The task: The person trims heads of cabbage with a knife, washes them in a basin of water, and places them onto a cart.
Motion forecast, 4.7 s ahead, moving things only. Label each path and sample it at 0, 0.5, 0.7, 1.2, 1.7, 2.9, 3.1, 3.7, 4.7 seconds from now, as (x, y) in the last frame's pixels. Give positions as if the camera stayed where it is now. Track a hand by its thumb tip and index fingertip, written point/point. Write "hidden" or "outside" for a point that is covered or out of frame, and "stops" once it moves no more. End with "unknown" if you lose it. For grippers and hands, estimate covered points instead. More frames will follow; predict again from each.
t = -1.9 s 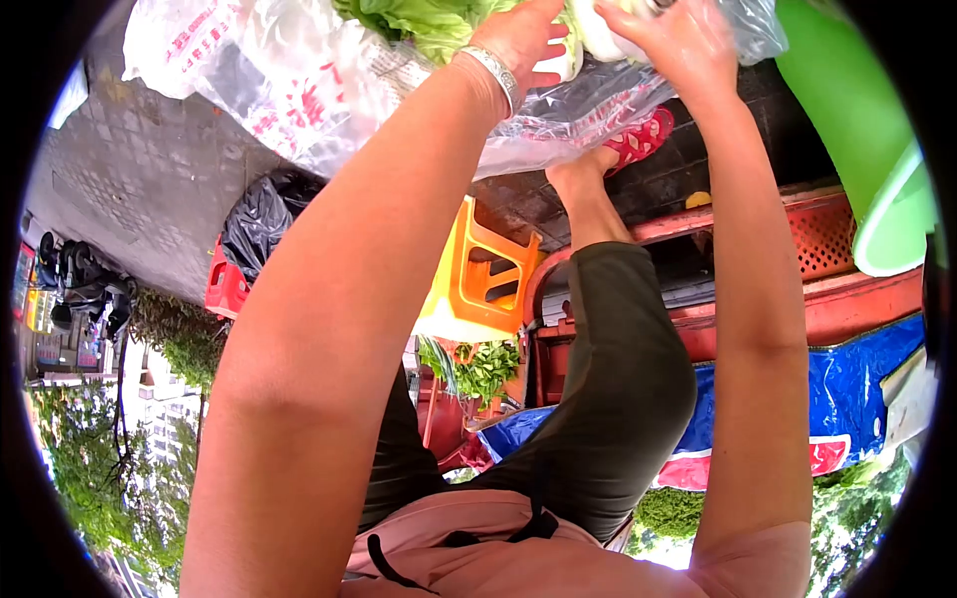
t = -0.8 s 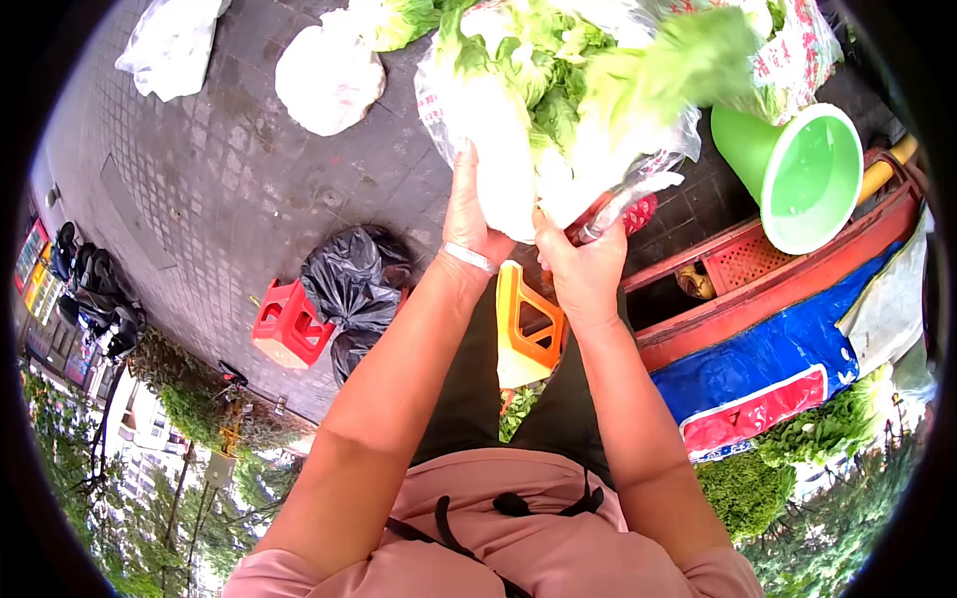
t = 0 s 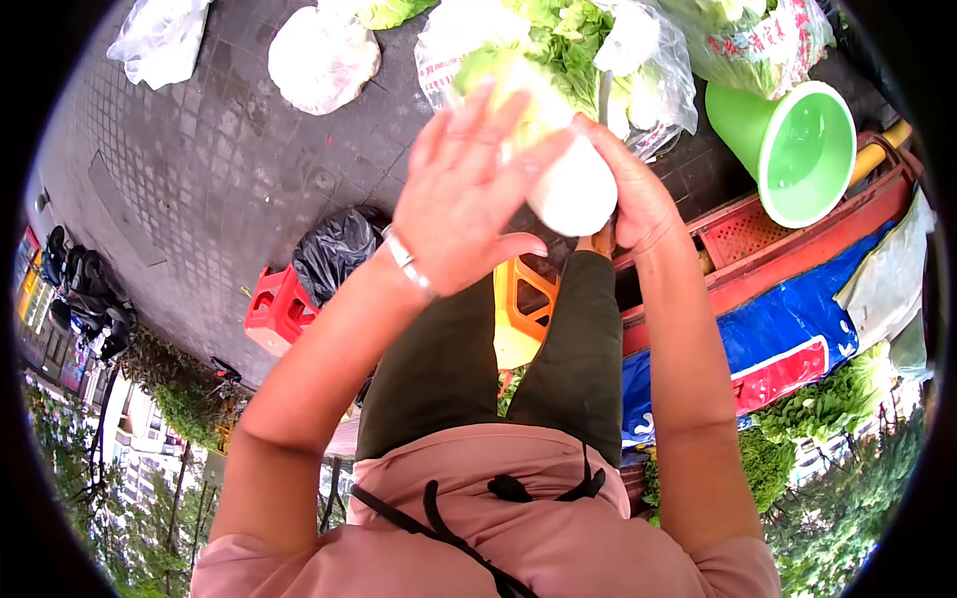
curved knife with wooden handle: (614, 189) (613, 196) (558, 197) (653, 159) (633, 30) stops
napa cabbage head: (549, 149) (550, 196) (552, 202) (541, 213) (602, 200) (771, 134) (842, 167) (882, 274) (784, 433)
left hand: (536, 234)/(552, 134) (563, 240)/(572, 165) (559, 244)/(573, 170) (551, 257)/(562, 187) (651, 55)/(653, 97) (644, 193)/(625, 190) (651, 194)/(632, 188) (517, 131)/(500, 120) (732, 304)/(722, 286)
right hand: (586, 112)/(552, 131) (633, 217)/(622, 218) (596, 247)/(614, 239) (668, 192)/(664, 207) (691, 118)/(629, 96) (772, 118)/(785, 112) (855, 176)/(864, 169) (904, 321)/(907, 301) (790, 455)/(786, 443)

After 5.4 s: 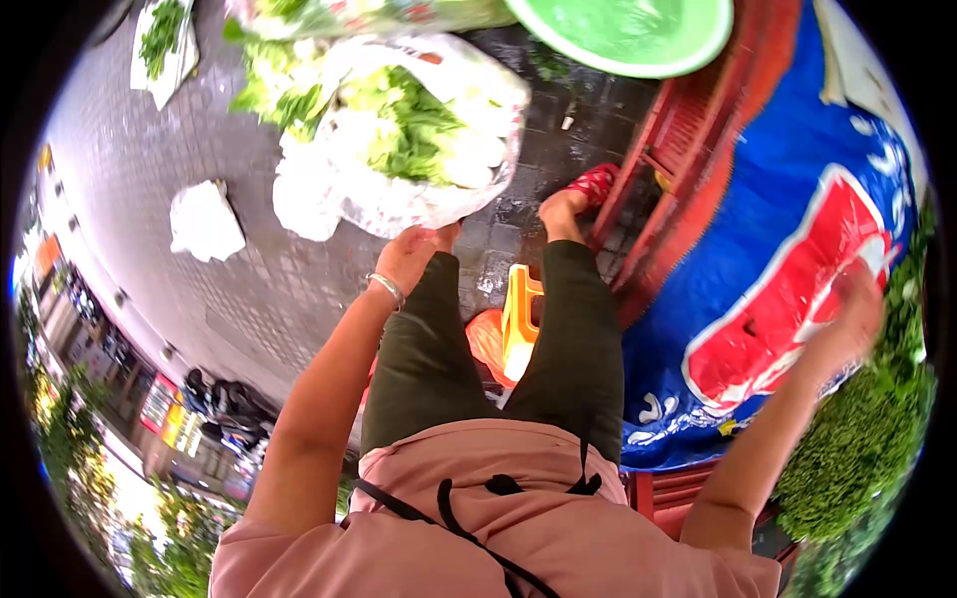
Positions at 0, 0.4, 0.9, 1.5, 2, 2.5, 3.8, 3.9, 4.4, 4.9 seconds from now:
curved knife with wooden handle: (419, 55) (419, 55) (440, 111) (462, 171) (513, 156) (505, 151) (264, 227) (232, 189) (235, 241) (266, 245)
napa cabbage head: hidden (475, 140) (475, 140) (475, 140) (475, 140) (480, 148) (286, 222) (277, 234) (276, 231) (296, 220)
clear plastic bag with red print: (422, 135) (422, 135) (413, 178) (406, 176) (386, 144) stops
loose cabbage leaf: hidden hidden hidden hidden hidden hidden (240, 145) (231, 169) hidden hidden
left hand: (434, 240)/(429, 235) (348, 189)/(349, 186) (358, 176)/(356, 175) (390, 159)/(389, 158) (456, 185)/(456, 187) (468, 156)/(471, 164) (258, 246)/(277, 214) (251, 260)/(269, 225) (229, 268)/(255, 239) (266, 245)/(290, 223)
right hand: (856, 286)/(854, 267) (410, 86)/(414, 79) (411, 50)/(421, 43) (450, 146)/(454, 151) (498, 146)/(511, 139) (491, 157)/(492, 153) (261, 225)/(276, 212) (235, 209)/(259, 186) (247, 256)/(261, 246) (268, 254)/(290, 240)

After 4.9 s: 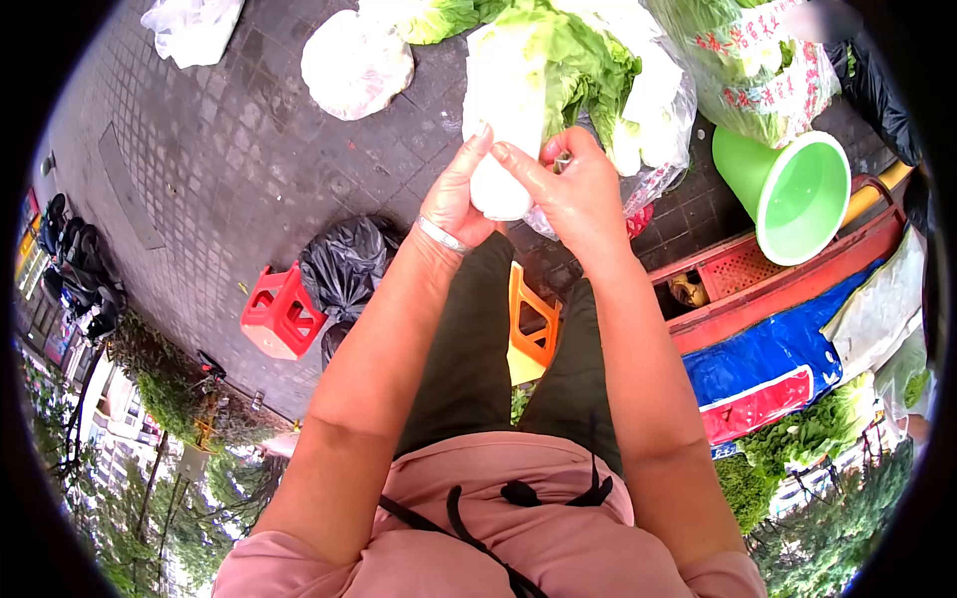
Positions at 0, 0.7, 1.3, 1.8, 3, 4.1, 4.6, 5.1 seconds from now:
curved knife with wooden handle: (565, 160) (647, 64) (596, 205) (548, 202) (586, 32) stops
napa cabbage head: (508, 120) (469, 118) (537, 197) (534, 195) (714, 242) (846, 221) (868, 294) (797, 466)
left hand: (477, 122)/(517, 124) (398, 125)/(475, 114) (548, 230)/(570, 157) (550, 238)/(557, 168) (737, 121)/(691, 99) (661, 242)/(649, 228) (578, 172)/(573, 152) (619, 209)/(613, 190)
right hand: (508, 153)/(542, 161) (568, 36)/(601, 43) (594, 158)/(566, 180) (582, 235)/(596, 238) (766, 206)/(739, 184) (862, 231)/(872, 227) (900, 329)/(897, 342) (803, 499)/(798, 487)

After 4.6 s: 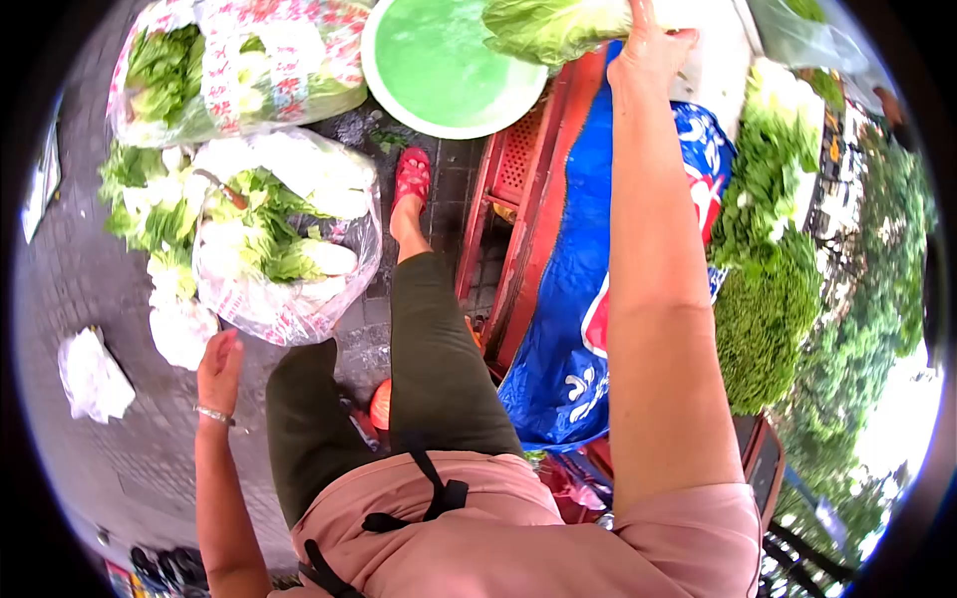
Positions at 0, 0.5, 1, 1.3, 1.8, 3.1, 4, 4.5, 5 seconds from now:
curved knife with wooden handle: (224, 190) (224, 190) (224, 190) (224, 190) (224, 190) (323, 232) (319, 236) (323, 282) (334, 278)
napa cabbage head: (565, 25) (767, 239) (783, 224) (771, 211) hidden hidden hidden hidden hidden
napa cabbage head: (311, 259) (311, 259) (311, 259) (311, 259) (311, 259) (311, 259) (312, 266) (287, 288) (269, 322)
clear plastic bag with red print: (287, 239) (287, 239) (287, 239) (287, 239) (287, 239) (290, 272) (280, 284) stops
left hand: (236, 345)/(232, 332) (272, 329)/(267, 317) (426, 270)/(417, 260) (435, 272)/(425, 261) (346, 322)/(334, 318) (323, 318)/(318, 317) (305, 284)/(314, 289) (296, 305)/(299, 298) (245, 343)/(275, 315)
right hand: outside (812, 262)/(797, 252) (813, 242)/(805, 233) (787, 219)/(787, 221) (632, 134)/(622, 120) (315, 254)/(320, 247) (310, 262)/(330, 250) (310, 316)/(318, 306) (312, 306)/(316, 304)

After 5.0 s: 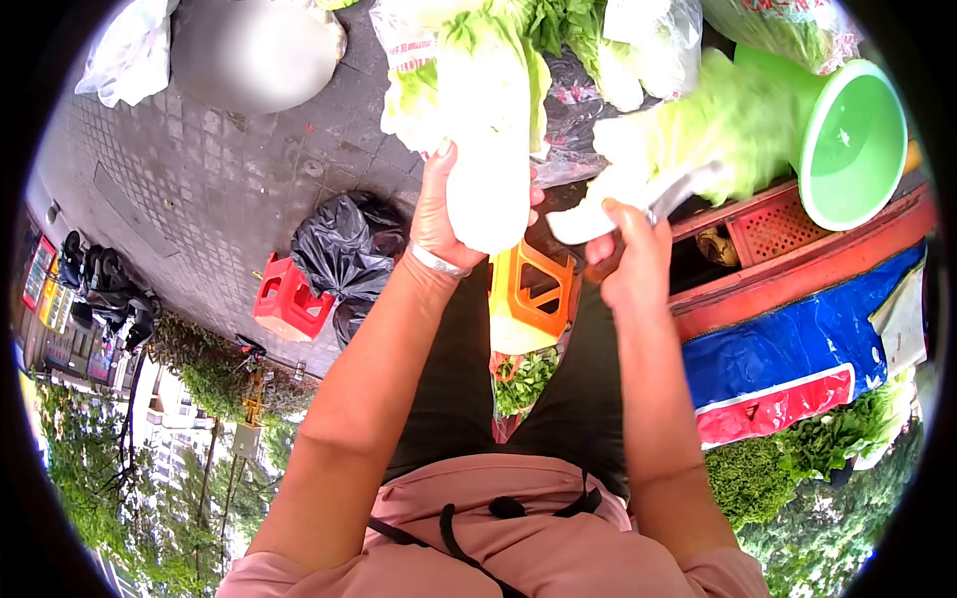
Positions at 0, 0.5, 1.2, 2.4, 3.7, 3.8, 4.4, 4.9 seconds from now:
curved knife with wooden handle: (665, 202) (644, 159) (569, 145) (611, 144) hidden hidden outside outside
napa cabbage head: (487, 135) (491, 161) (499, 195) (526, 166) (456, 220) (448, 228) (651, 148) (853, 163)
left hand: (435, 136)/(512, 137) (440, 163)/(517, 165) (471, 194)/(512, 186) (551, 270)/(506, 177) (475, 268)/(462, 180) (464, 266)/(448, 174) (717, 23)/(682, 65) (643, 199)/(627, 173)
right hand: (605, 197)/(601, 194) (552, 165)/(559, 148) (526, 200)/(543, 197) (569, 170)/(547, 166) (582, 191)/(601, 199) (622, 153)/(631, 169) (669, 146)/(665, 94) (842, 136)/(851, 129)

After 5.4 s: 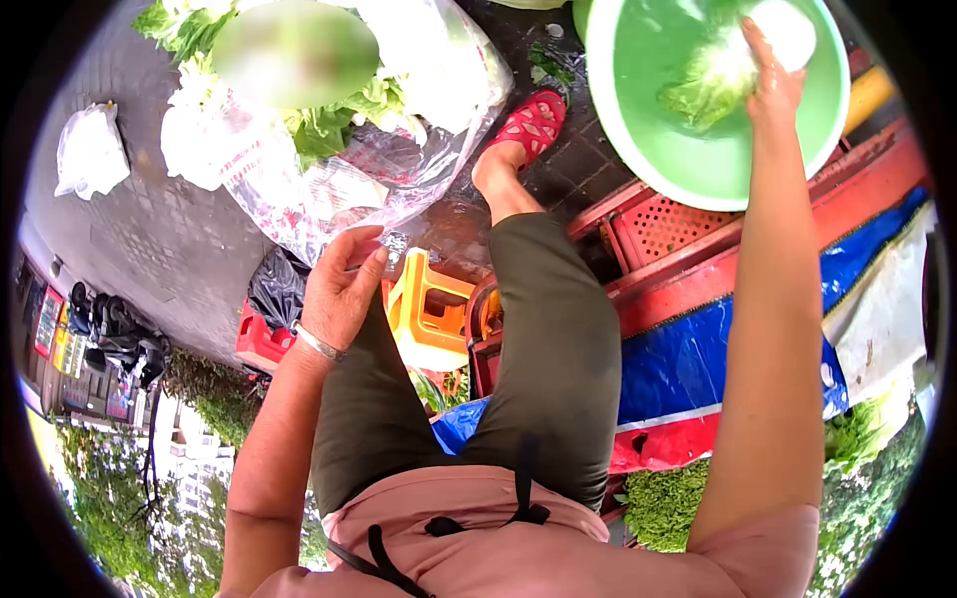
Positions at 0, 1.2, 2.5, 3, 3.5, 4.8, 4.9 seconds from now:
napa cabbage head: (740, 63) (702, 482) (714, 437) hidden hidden hidden hidden
napa cabbage head: (433, 98) (433, 98) (433, 98) (433, 98) (434, 88) (263, 223) (259, 223)
left hand: (383, 257)/(381, 234) (252, 312)/(256, 286) (470, 354)/(465, 331) (324, 274)/(323, 260) (310, 218)/(314, 208) (259, 234)/(294, 217) (254, 233)/(283, 216)
right hand: (749, 32)/(763, 32) (707, 522)/(719, 492) (714, 449)/(712, 440) (436, 252)/(439, 227) (428, 125)/(476, 98) (277, 267)/(303, 256) (280, 263)/(299, 254)

